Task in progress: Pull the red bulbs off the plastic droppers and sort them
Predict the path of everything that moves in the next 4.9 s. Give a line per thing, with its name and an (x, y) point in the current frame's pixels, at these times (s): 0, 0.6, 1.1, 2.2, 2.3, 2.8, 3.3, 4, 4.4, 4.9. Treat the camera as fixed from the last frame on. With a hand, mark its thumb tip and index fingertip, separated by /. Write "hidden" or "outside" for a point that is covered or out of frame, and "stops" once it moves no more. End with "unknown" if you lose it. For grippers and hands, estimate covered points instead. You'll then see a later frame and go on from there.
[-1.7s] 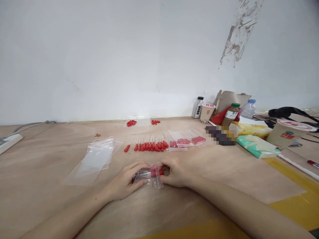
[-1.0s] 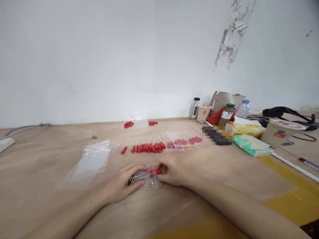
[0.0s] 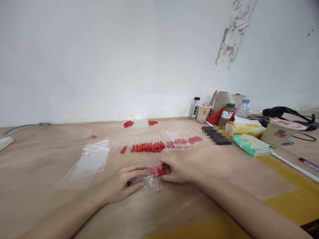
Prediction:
clear zip bag: (146, 179) (145, 179) (145, 178) (139, 183) (139, 183) (139, 183) (139, 183) (139, 183) (142, 181) (142, 182)
bunch of red-bulb droppers: (158, 173) (158, 171) (158, 166) (153, 150) (148, 156) (127, 141) (133, 144) stops
left hand: (142, 183)/(150, 174) (141, 183)/(148, 174) (141, 181)/(148, 172) (146, 153)/(151, 158) (148, 153)/(152, 157) (138, 140)/(132, 145) (145, 143)/(136, 143) (137, 144)/(132, 144) (140, 183)/(146, 169) (142, 182)/(147, 168)
right hand: (165, 177)/(164, 173) (164, 175)/(163, 172) (163, 170)/(161, 165) (158, 157)/(154, 156) (151, 169)/(145, 169) (165, 157)/(161, 156) (166, 165)/(159, 162) (161, 171)/(157, 164) (156, 178)/(156, 173) (153, 183)/(152, 182)

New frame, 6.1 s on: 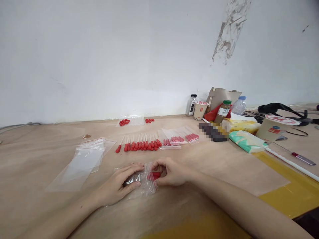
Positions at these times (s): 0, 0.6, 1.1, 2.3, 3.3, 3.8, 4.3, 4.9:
clear zip bag: (137, 182) (137, 185) (131, 186) (131, 186) (132, 186) (112, 173) (95, 162) (80, 153)
clear zip bag: (176, 137) (176, 137) (176, 137) (176, 137) (176, 137) (176, 137) (174, 136) (177, 124)
bunch of red-bulb droppers: (151, 176) (164, 160) (154, 149) (120, 143) (122, 145) stops
left hand: (138, 182)/(145, 168) (137, 184)/(150, 171) (143, 162)/(149, 160) (129, 142)/(123, 137) (137, 166)/(133, 166) (120, 158)/(112, 160) unknown
right hand: (154, 185)/(151, 176) (169, 162)/(167, 159) (160, 155)/(159, 153) (163, 160)/(160, 160) (158, 176)/(152, 180) (179, 147)/(171, 144) (183, 142)/(184, 145) (191, 124)/(195, 127)

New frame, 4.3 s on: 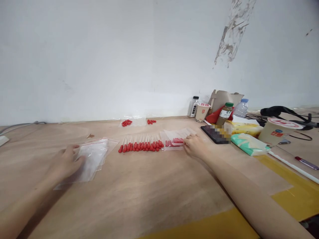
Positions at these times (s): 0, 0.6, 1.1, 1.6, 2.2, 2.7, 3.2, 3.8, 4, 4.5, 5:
clear zip bag: (98, 161) (84, 152) (77, 163) stops
clear zip bag: (176, 137) (180, 126) (142, 179) (140, 185) (140, 185) (140, 186) (139, 186) (141, 178) (144, 178) (145, 175) (145, 175)
right hand: (185, 143)/(185, 146) (193, 126)/(197, 128) (157, 164)/(160, 166) (157, 167)/(159, 168) (163, 171)/(159, 173) (161, 173)/(161, 176) (160, 173)/(162, 176) (166, 171)/(162, 176) (162, 167)/(156, 169) (155, 165)/(154, 166) (156, 170)/(156, 166)

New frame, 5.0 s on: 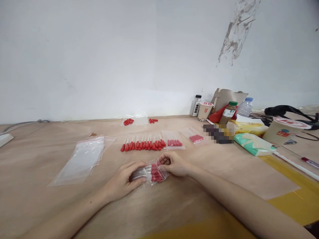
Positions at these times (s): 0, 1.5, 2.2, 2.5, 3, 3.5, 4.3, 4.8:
bunch of red-bulb droppers: (155, 168) (171, 131) (169, 137) (166, 141) stops
bunch of red-bulb droppers: hidden hidden hidden hidden hidden (153, 170) (156, 169) (163, 163)
right hand: (158, 169)/(158, 165) (174, 129)/(178, 131) (173, 141)/(170, 139) (170, 145)/(166, 144) (164, 169)/(161, 169) (157, 175)/(158, 169) (162, 171)/(163, 166) (169, 161)/(170, 158)

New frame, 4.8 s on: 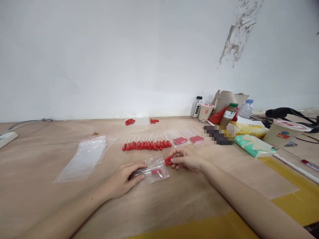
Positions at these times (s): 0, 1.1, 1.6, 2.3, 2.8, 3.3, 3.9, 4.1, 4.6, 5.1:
clear zip bag: (150, 171) (150, 171) (150, 171) (149, 173) (145, 173) (145, 173) (145, 173) (145, 172) (134, 161) (106, 161)
bunch of red-bulb droppers: (163, 163) (159, 141) (158, 142) (158, 142) (158, 142) hidden hidden hidden hidden hidden
red-bulb dropper: (152, 173) (152, 173) (152, 173) (166, 157) (152, 161) (132, 139) (132, 142) hidden hidden hidden
left hand: (143, 175)/(148, 166) (143, 176)/(149, 167) (143, 176)/(148, 167) (142, 185)/(148, 167) (145, 161)/(147, 162) (139, 138)/(136, 135) (141, 137)/(139, 136) (145, 158)/(140, 157) (131, 151)/(125, 147) unknown
right hand: (169, 161)/(171, 158) (164, 142)/(158, 142) (168, 150)/(168, 151) (171, 155)/(172, 154) (158, 170)/(157, 170) (169, 155)/(167, 150) (179, 147)/(177, 146) (183, 147)/(178, 144) (181, 145)/(178, 143) (179, 142)/(179, 144)

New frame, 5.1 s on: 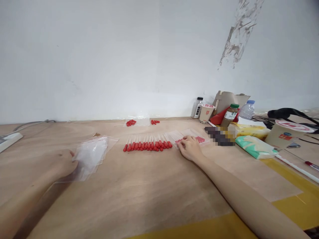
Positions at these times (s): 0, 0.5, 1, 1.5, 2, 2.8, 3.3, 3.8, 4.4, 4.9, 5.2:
clear zip bag: (107, 162) (82, 162) stops
clear zip bag: (177, 138) (178, 140) (168, 144) (149, 179) (147, 180) (144, 184) (143, 183) (143, 182) (144, 181) (144, 180) (143, 184)
right hand: (179, 143)/(180, 144) (177, 144)/(184, 141) (175, 144)/(173, 141) (156, 173)/(155, 159) (158, 172)/(165, 157) (161, 172)/(166, 158) (163, 172)/(166, 157) (163, 171)/(165, 158) (162, 170)/(165, 162) (164, 167)/(159, 169) (163, 170)/(163, 172)

